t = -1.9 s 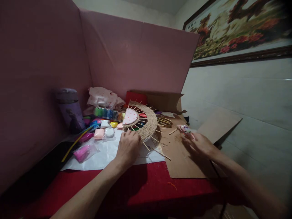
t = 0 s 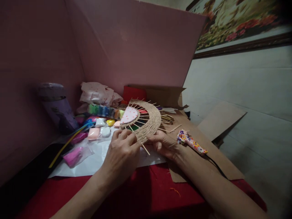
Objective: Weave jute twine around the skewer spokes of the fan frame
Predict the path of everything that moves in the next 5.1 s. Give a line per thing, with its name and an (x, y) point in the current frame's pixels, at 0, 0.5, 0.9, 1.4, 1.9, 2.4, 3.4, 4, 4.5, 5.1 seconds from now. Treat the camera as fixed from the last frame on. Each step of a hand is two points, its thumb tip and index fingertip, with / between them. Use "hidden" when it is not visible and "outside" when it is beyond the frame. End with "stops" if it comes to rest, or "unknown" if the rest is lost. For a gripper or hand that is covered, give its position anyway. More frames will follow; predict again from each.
left hand: (140, 145)/(141, 148) (140, 145)/(143, 147) (135, 145)/(143, 148) (134, 142)/(140, 146) (134, 141)/(141, 147) (134, 141)/(140, 145) (133, 143)/(140, 148) (133, 142)/(140, 143) (123, 128)/(121, 130) (120, 128)/(119, 127)
right hand: (146, 137)/(141, 131) (147, 143)/(142, 132) (146, 143)/(142, 133) (146, 142)/(142, 133) (145, 142)/(141, 133) (145, 141)/(141, 133) (145, 141)/(140, 134) (145, 135)/(140, 133) (149, 128)/(141, 129) (154, 124)/(144, 126)

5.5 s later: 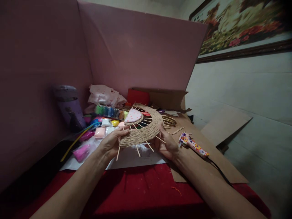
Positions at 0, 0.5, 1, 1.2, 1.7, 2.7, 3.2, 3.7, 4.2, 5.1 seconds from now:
left hand: (131, 131)/(133, 126) (128, 130)/(131, 123) (134, 133)/(134, 136) (140, 141)/(140, 142) (138, 140)/(136, 143) (138, 138)/(137, 141) (139, 140)/(137, 143) (137, 138)/(136, 141) (135, 137)/(136, 142) (137, 140)/(136, 143)
right hand: (159, 123)/(146, 128) (162, 124)/(155, 127) (151, 131)/(147, 135) (149, 132)/(145, 138) (147, 133)/(144, 140) (145, 137)/(143, 138) (144, 138)/(143, 139) (143, 140)/(142, 138) (173, 139)/(169, 139) (140, 153)/(138, 146)

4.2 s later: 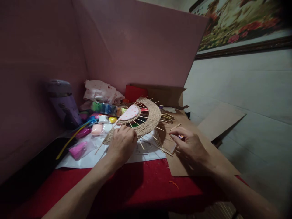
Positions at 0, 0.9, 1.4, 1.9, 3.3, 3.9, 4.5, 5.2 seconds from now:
floral hot glue gun: (182, 137) (182, 137) (182, 137) (182, 137) (159, 141) (156, 140) (157, 140) (160, 143)
right hand: (171, 135)/(167, 136) (138, 150)/(136, 143) (139, 149)/(137, 143) (170, 142)/(168, 146) (154, 146)/(162, 157) (150, 145)/(160, 157) (150, 146)/(162, 161) (155, 150)/(166, 166)

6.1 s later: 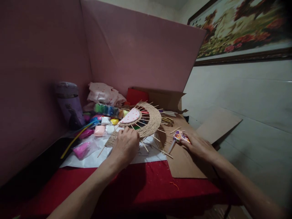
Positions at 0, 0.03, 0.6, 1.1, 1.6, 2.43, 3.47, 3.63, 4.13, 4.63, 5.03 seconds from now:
left hand: (137, 137)/(137, 140) (137, 137)/(137, 140) (137, 137)/(137, 140) (140, 141)/(140, 143) (152, 152)/(147, 160) (149, 141)/(149, 140) (150, 151)/(142, 143) (150, 150)/(142, 144) (151, 149)/(145, 147) stops
right hand: (181, 138)/(182, 136) (181, 137)/(181, 135) (151, 127)/(144, 130) (145, 134)/(143, 133) (146, 135)/(142, 133) (147, 134)/(145, 138) (143, 144)/(140, 143) (142, 144)/(140, 143) (142, 144)/(140, 145) stops

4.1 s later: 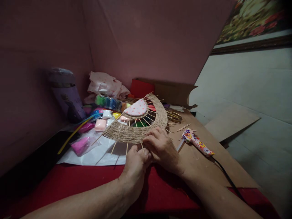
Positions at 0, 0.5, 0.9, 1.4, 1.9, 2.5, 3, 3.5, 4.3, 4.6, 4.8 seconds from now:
right hand: (146, 143)/(144, 143) (146, 146)/(142, 145) (147, 145)/(143, 145) (147, 145)/(143, 146) (148, 145)/(142, 146) (151, 145)/(143, 142) (151, 144)/(143, 144) (151, 143)/(142, 138) (152, 144)/(142, 140) (149, 145)/(140, 144) (149, 145)/(140, 144)

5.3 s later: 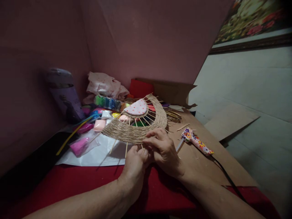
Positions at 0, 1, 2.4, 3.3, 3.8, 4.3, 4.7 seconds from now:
right hand: (150, 145)/(141, 144) (150, 145)/(142, 145) (150, 144)/(141, 142) (149, 144)/(139, 141) (147, 144)/(137, 139) (149, 145)/(140, 142) (147, 145)/(137, 144)

